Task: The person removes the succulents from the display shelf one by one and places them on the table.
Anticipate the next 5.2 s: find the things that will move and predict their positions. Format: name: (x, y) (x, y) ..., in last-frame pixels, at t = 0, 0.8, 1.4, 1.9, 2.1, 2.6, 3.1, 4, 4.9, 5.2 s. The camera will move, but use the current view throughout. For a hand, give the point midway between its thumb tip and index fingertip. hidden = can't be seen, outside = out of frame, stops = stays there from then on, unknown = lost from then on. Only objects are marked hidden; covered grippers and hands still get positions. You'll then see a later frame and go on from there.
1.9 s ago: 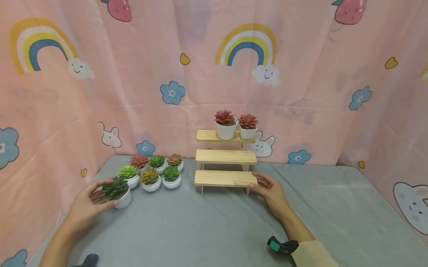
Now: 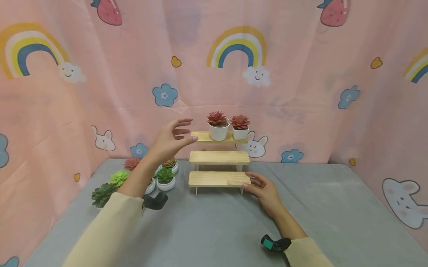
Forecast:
red succulent in round white pot: (218, 126) (219, 126) (220, 126) (220, 126) (220, 126) (219, 127) (215, 129) (165, 169) (141, 191) (140, 195)
left hand: (202, 128) (227, 120) (229, 121) (229, 121) (229, 122) (228, 122) (222, 127) (174, 166) (150, 186) (149, 191)

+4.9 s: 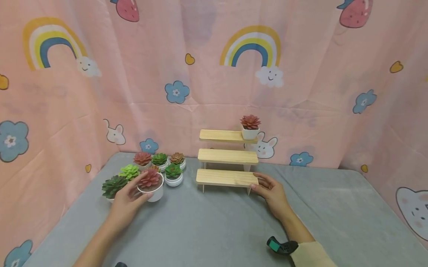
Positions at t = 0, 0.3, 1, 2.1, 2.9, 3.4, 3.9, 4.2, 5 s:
red succulent in square white pot: (250, 127) (250, 127) (250, 127) (250, 127) (250, 127) (250, 127) (250, 126) (250, 127) (234, 129)
left hand: (159, 181) (158, 186) (158, 188) (181, 163) (235, 136) (253, 126) (258, 125) (260, 125) (242, 127)

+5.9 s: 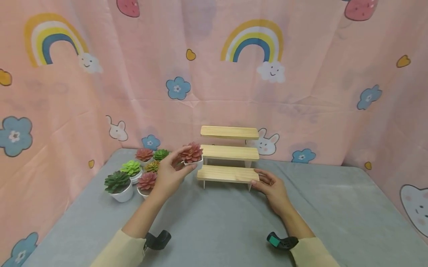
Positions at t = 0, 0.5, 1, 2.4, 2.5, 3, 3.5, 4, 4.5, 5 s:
red succulent in square white pot: (193, 156) (187, 179) (186, 187) (182, 188) (181, 189) (178, 187) (171, 188) stops
left hand: (201, 155) (193, 178) (194, 186) (192, 187) (192, 187) (188, 185) (182, 186) stops

